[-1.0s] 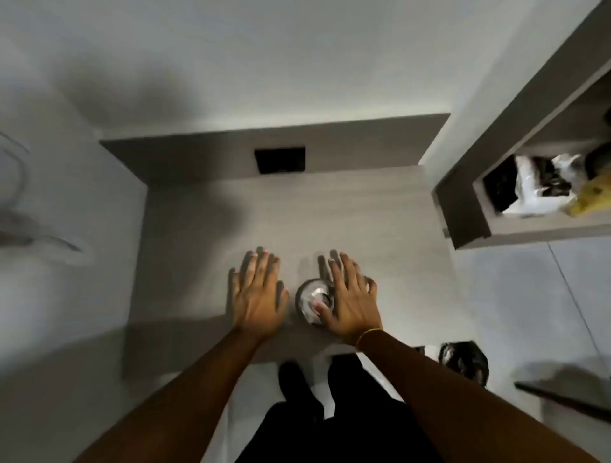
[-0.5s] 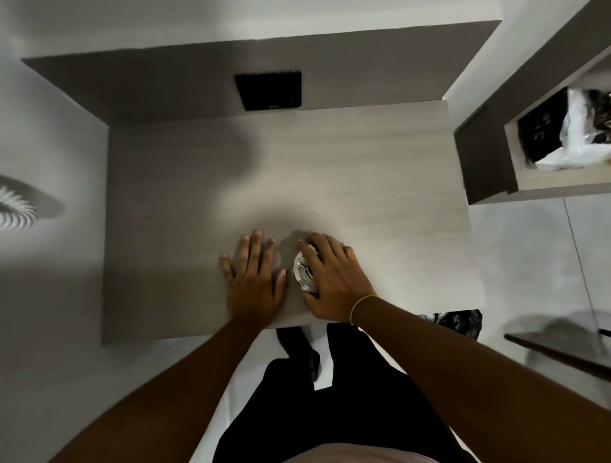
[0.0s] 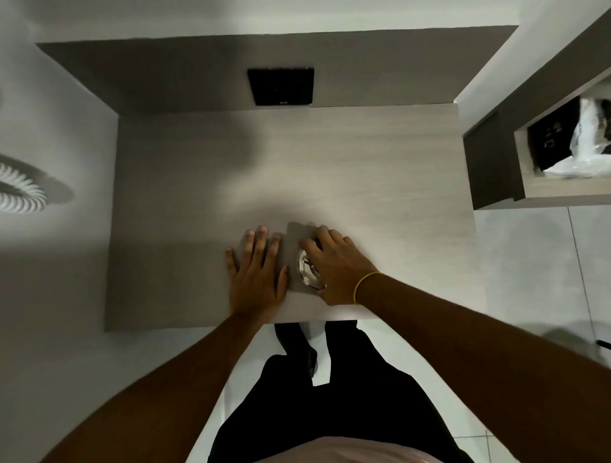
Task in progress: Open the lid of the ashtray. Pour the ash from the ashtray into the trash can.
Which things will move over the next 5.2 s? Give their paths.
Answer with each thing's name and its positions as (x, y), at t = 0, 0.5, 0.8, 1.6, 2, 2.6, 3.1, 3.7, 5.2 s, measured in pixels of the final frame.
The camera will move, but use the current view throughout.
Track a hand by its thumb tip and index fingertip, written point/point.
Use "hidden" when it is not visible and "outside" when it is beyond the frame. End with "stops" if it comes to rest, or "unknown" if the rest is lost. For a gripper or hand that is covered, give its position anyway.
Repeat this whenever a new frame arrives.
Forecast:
steel ashtray lid with center hole: (322, 266) (377, 257) (384, 253) stops
round steel ashtray bowl: hidden (322, 264) (322, 264) (320, 263) (467, 252) (524, 354) (473, 327) (455, 321) (467, 325)
left hand: (284, 265)/(272, 235) (281, 266)/(271, 237) (283, 264)/(271, 236) (287, 259)/(275, 233) (426, 225)/(422, 198) (499, 365)/(511, 344) (430, 337)/(440, 319) (423, 333)/(434, 315) (424, 343)/(447, 324)
right hand: (322, 297)/(307, 247) (357, 283)/(372, 223) (366, 274)/(389, 229) (347, 258)/(336, 240) (481, 274)/(491, 245) (525, 377)/(555, 355) (469, 330)/(487, 308) (461, 325)/(458, 300) (468, 325)/(470, 318)

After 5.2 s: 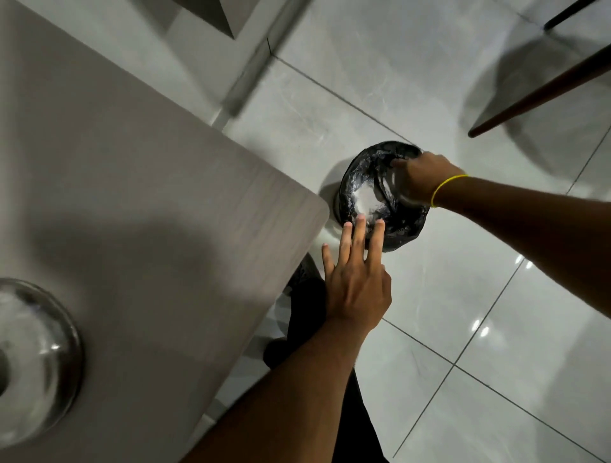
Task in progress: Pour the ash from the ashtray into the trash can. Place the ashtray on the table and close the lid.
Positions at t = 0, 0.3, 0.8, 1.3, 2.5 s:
round steel ashtray bowl: (405, 182) (456, 163) hidden outside outside
left hand: (379, 270)/(375, 220) (435, 235)/(440, 148) unknown
right hand: (404, 182)/(401, 170) (500, 171)/(472, 156) unknown

